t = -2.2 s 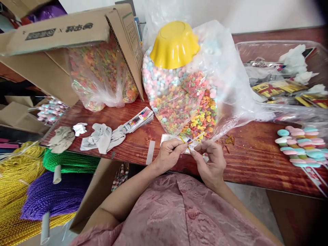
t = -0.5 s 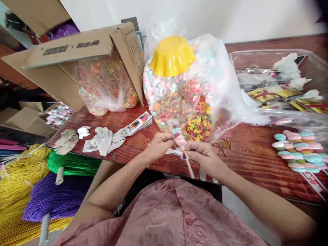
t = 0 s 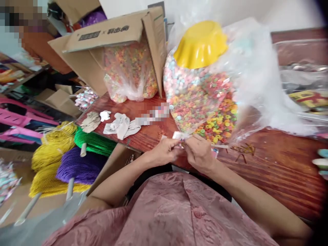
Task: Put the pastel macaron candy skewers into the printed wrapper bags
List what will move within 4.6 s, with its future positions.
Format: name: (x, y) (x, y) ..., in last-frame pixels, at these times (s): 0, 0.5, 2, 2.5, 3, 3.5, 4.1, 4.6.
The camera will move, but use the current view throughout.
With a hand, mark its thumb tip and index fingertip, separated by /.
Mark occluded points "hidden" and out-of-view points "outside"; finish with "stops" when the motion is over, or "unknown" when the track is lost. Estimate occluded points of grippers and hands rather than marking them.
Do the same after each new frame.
wrapped macaron candy skewer: (181, 144) (126, 174) hidden hidden hidden hidden hidden hidden
pastel macaron candy skewer: hidden hidden outside (282, 172) (264, 170) (265, 162) (267, 148) (242, 136)
printed wrapper bag: (188, 141) (188, 141) (188, 141) (196, 148) stops
left hand: (184, 151)/(184, 155) (131, 167)/(133, 164) (198, 147)/(198, 148) (198, 148)/(195, 150) (196, 147)/(196, 150) (196, 149)/(196, 151) (198, 145)/(195, 149) (198, 147)/(193, 147)
right hand: (183, 146)/(185, 151) (198, 157)/(198, 158) outside outside (295, 199)/(296, 192) unknown

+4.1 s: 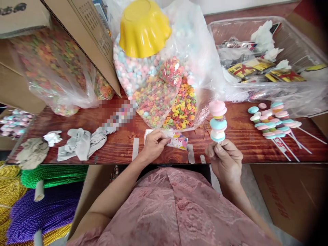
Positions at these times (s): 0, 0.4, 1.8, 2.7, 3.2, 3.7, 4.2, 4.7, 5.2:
pastel macaron candy skewer: (218, 123) (198, 119) (205, 121) (201, 150) (193, 152) (189, 151) (183, 152) (183, 154) (183, 160)
printed wrapper bag: (170, 140) (171, 140) (171, 137) (174, 143) (172, 144) (173, 144) (177, 150) (181, 152) (182, 157)
left hand: (169, 138)/(167, 143) (169, 139)/(165, 141) (171, 139)/(171, 140) (174, 147)/(174, 147) (175, 148)/(176, 148) (178, 151)/(178, 146) (188, 163)/(182, 154) (196, 157)/(191, 154) (191, 145)/(184, 150)
right hand: (216, 146)/(215, 149) (200, 141)/(198, 141) (211, 142)/(207, 140) (234, 156)/(223, 153) (228, 161)/(217, 158) (219, 158)/(210, 157) (214, 158)/(201, 156) (203, 145)/(199, 147) (193, 139)/(183, 133)

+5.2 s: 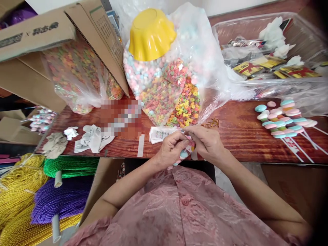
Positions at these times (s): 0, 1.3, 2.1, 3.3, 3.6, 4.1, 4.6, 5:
pastel macaron candy skewer: (184, 153) (167, 152) (170, 162) (176, 142) (175, 143) (178, 145) (185, 148) (175, 166)
printed wrapper bag: (184, 153) (167, 152) (170, 162) (176, 142) (175, 143) (178, 145) (185, 148) (175, 166)
gold twist tie: hidden hidden hidden (180, 139) (181, 139) (185, 143) (194, 145) (191, 162)
left hand: (191, 139)/(185, 145) (179, 142)/(176, 149) (190, 158)/(184, 163) (182, 141)/(183, 144) (181, 140)/(178, 148) (184, 142)/(182, 151) (195, 146)/(189, 155) (191, 169)/(186, 169)
right hand: (194, 134)/(184, 128) (185, 140)/(175, 140) (192, 154)/(191, 158) (186, 143)/(176, 138) (185, 144)/(179, 135) (183, 146)/(185, 149) (189, 149)/(192, 151) (198, 169)/(188, 172)

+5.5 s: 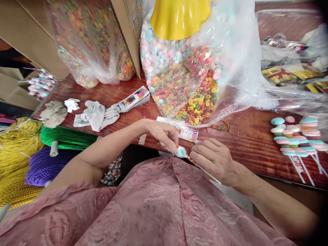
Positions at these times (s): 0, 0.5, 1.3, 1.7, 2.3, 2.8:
pastel macaron candy skewer: (179, 151) (198, 106) (169, 130) (100, 162) hidden hidden
printed wrapper bag: (179, 151) (198, 107) (169, 130) (100, 162) hidden hidden
gold twist tie: (189, 158) (193, 128) hidden hidden hidden hidden
right hand: (193, 158)/(190, 159) (191, 131)/(194, 137) (172, 129)/(175, 133) (164, 150)/(164, 152) (231, 153)/(224, 151) (291, 159)/(291, 158)

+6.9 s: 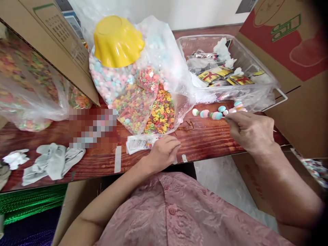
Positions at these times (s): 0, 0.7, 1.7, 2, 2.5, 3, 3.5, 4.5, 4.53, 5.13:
pastel macaron candy skewer: (218, 122) (211, 129) (173, 138) (163, 140) (160, 144) (170, 137) (189, 140) (182, 144) (182, 144) (180, 149)
single pink macaron candy: hidden hidden (160, 129) (153, 131) (155, 136) (165, 127) (183, 131) (173, 138) (173, 138) (168, 144)
printed wrapper bag: (142, 142) (142, 142) (142, 142) (142, 142) (142, 142) (142, 142) (151, 142) (154, 143) stops
left hand: (179, 144)/(182, 146) (187, 120)/(190, 121) (164, 125)/(167, 120) (150, 119)/(161, 129) (151, 126)/(158, 134) (159, 127)/(166, 126) (155, 151)/(157, 146) (156, 145)/(155, 148) stops

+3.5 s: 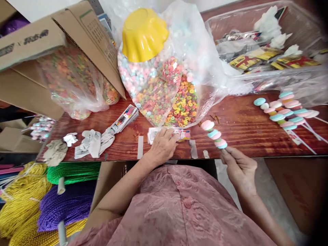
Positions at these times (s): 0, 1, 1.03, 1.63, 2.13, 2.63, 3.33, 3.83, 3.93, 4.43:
pastel macaron candy skewer: (214, 135) (206, 138) (205, 138) (202, 143) (200, 146) (199, 142) (199, 141) (199, 142) (199, 141) (195, 142)
single pink macaron candy: (207, 125) (195, 132) (195, 132) (188, 138) (188, 140) hidden hidden hidden hidden hidden
right hand: (224, 151)/(221, 149) (220, 151)/(215, 148) (220, 151)/(215, 148) (222, 158)/(216, 153) (220, 159)/(213, 155) (233, 149)/(219, 145) (231, 147)/(218, 145) (226, 144)/(218, 145) (226, 144)/(216, 146) (220, 147)/(213, 149)

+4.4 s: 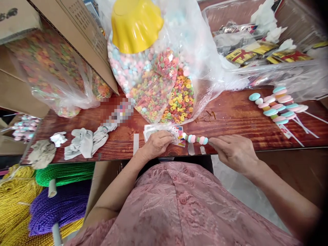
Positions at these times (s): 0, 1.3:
pastel macaron candy skewer: (192, 139) (179, 137)
left hand: (171, 141)/(174, 142) (170, 131)/(167, 132)
right hand: (216, 143)/(209, 144) (200, 144)/(196, 145)

